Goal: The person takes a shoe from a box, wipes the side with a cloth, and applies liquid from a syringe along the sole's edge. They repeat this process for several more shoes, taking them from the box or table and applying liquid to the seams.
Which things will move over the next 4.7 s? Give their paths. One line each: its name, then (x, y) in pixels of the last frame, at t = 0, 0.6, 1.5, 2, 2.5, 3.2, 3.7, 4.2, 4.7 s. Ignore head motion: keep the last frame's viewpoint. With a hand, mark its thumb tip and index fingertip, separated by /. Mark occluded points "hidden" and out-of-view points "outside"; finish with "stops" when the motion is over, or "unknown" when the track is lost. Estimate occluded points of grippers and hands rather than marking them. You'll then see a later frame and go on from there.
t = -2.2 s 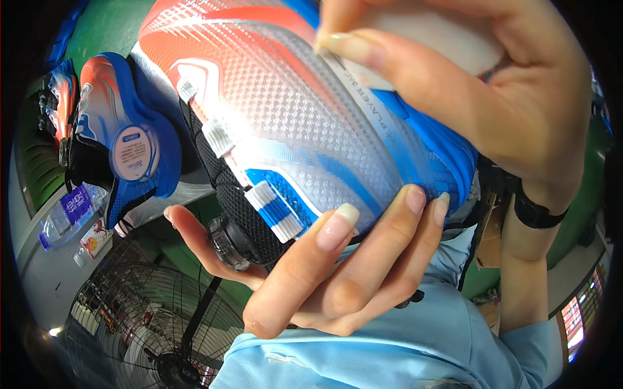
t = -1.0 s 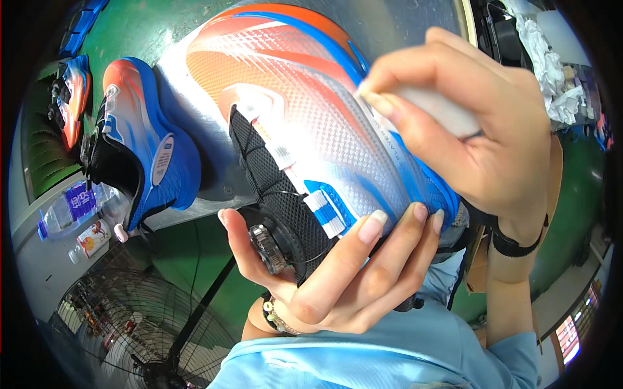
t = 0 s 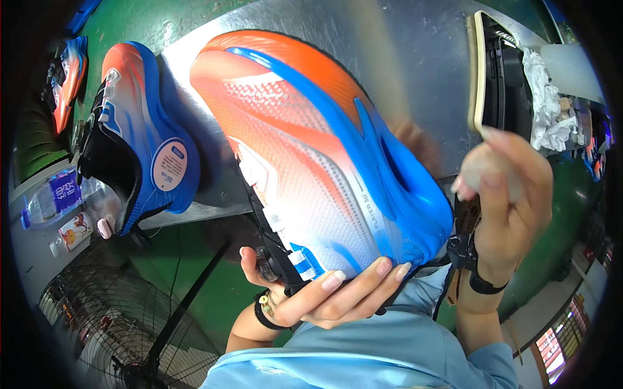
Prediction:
blue and coral sneaker: (321, 160) (328, 154) (176, 47) outside (94, 23) (90, 26) stops
blue and coral sneaker with round tag: (138, 138) (138, 138) (92, 98) (79, 29) (60, 48) (67, 72) stops
small white wiping pad: (490, 173) (536, 169) (560, 167) (560, 181) (577, 167) hidden hidden hidden hidden
blue and coral sneaker on a last: hidden hidden outside outside outside outside (261, 141) (225, 193) (256, 206)
syringe with yellow needle and padded plunger: hidden hidden hidden hidden hidden (543, 91) (541, 87) (565, 92) (559, 91)
left hand: (381, 284)/(396, 267) (369, 268)/(394, 262) (175, 140)/(154, 105) (114, 14)/(98, 16) (84, 61)/(80, 34) outside (206, 260)/(218, 223) (102, 252)/(98, 219) (64, 236)/(38, 188)
right hand: (500, 162)/(482, 145) outside (561, 160)/(561, 146) (561, 175)/(561, 163) (584, 172)/(582, 159) (573, 112)/(574, 108) (550, 125)/(554, 110) (580, 126)/(575, 97) (554, 151)/(569, 109)

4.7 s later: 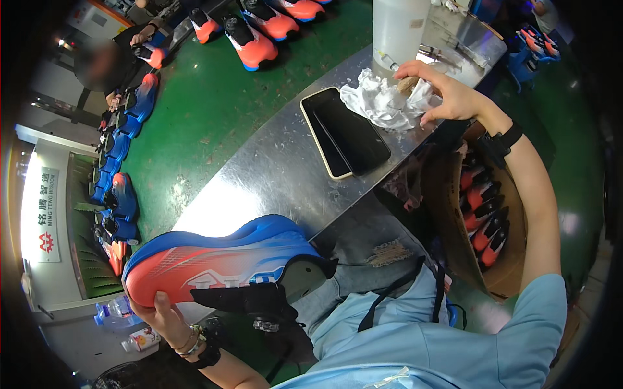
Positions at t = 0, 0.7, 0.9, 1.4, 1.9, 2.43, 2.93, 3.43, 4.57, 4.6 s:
blue and coral sneaker on a last: (229, 272) (228, 272) (226, 271) (218, 251) (161, 250) (150, 246) (144, 228) (174, 208) (227, 236) (225, 240)
syringe with yellow needle and padded plunger: (397, 71) (413, 33) (427, 26) (422, 143) (450, 137) (400, 167) (362, 181) (297, 209) (322, 222) (318, 223)
left hand: (152, 291)/(133, 279) (153, 295)/(129, 276) (154, 291)/(129, 270) (127, 278)/(126, 213) (154, 244)/(142, 186) (223, 283)/(161, 165) (178, 256)/(151, 154) (123, 222)/(108, 170) (155, 241)/(157, 228) (151, 236)/(154, 224)
right hand: (426, 119)/(401, 79) (426, 85)/(407, 65) (431, 85)/(419, 58) (416, 166)/(417, 123) (512, 140)/(448, 104) (506, 139)/(450, 198) (458, 157)/(390, 168) (377, 208)/(339, 204) (370, 208)/(348, 222) (365, 208)/(346, 221)

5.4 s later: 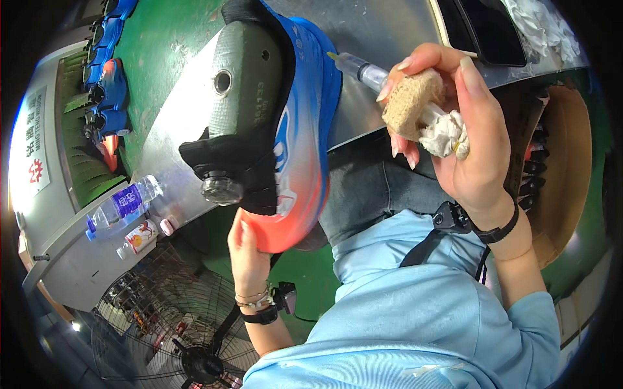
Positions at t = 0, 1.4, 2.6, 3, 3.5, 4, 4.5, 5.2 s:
blue and coral sneaker on a last: (273, 126) (347, 110) (337, 22) (335, 22) (250, 20) (111, 81) stops
blue and coral sneaker on a last: hidden hidden hidden hidden hidden hidden outside (246, 117)
syringe with yellow needle and padded plunger: (380, 81) (532, 213) (526, 177) (520, 175) (588, 171) (586, 90) (572, 77) (583, 88)
left hand: (238, 224)/(255, 212) (402, 179)/(429, 113) outside/(433, 16) outside/(426, 22) (276, 3)/(322, 3) (117, 88)/(121, 80) outside (229, 225)/(246, 201)
right hand: (475, 66)/(401, 68) (566, 341)/(575, 278) (515, 354)/(544, 296) (514, 342)/(532, 285) unknown

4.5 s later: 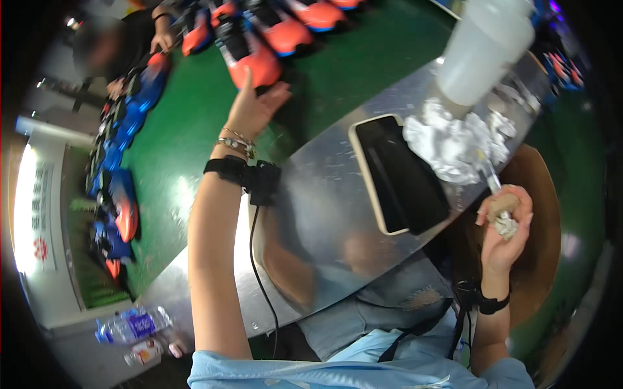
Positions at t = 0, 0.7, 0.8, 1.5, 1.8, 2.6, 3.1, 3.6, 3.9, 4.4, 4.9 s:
blue and coral sneaker on a last: (246, 53) (253, 293) (261, 313) hidden hidden (230, 285) (219, 268) (237, 262) (244, 258) (262, 271) (288, 305)
syringe with yellow needle and padded plunger: (496, 193) (504, 203) (505, 203) (486, 384) (492, 319) (372, 305) (360, 305) (372, 292) (357, 282) (335, 267) (343, 295)
left hand: (247, 71)/(274, 82) (244, 359)/(254, 341) (251, 372)/(256, 361) outside/(231, 385) outside/(248, 377) (101, 319)/(103, 212) (106, 242)/(128, 199) (130, 241)/(151, 218) (153, 257)/(172, 236) (226, 333)/(239, 324) (315, 363)/(318, 331)

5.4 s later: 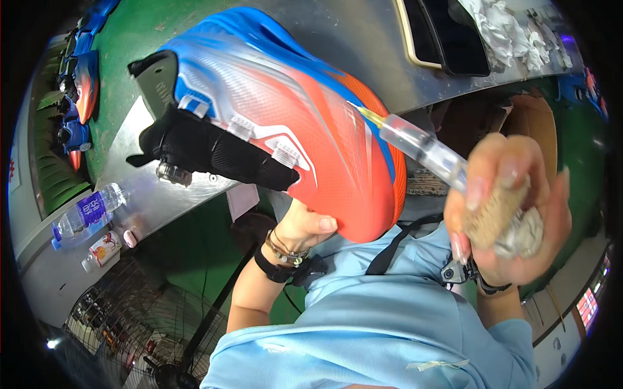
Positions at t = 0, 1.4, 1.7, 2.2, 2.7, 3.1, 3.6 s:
blue and coral sneaker on a last: (277, 126) outside outside outside outside (105, 52) (80, 83)
syringe with yellow needle and padded plunger: (433, 158) (519, 150) (508, 148) (502, 164) hidden (559, 69) (533, 61)
left hand: (328, 228)/(348, 166) (361, 14)/(410, 26) outside/(415, 25) outside/(410, 21) outside/(415, 13) (119, 61)/(132, 50) outside
right hand: (565, 159)/(496, 168) (550, 323)/(551, 257) (539, 314)/(537, 252) (545, 305)/(524, 254) (522, 175)/(496, 54) (578, 130)/(565, 66) (564, 85)/(536, 53)

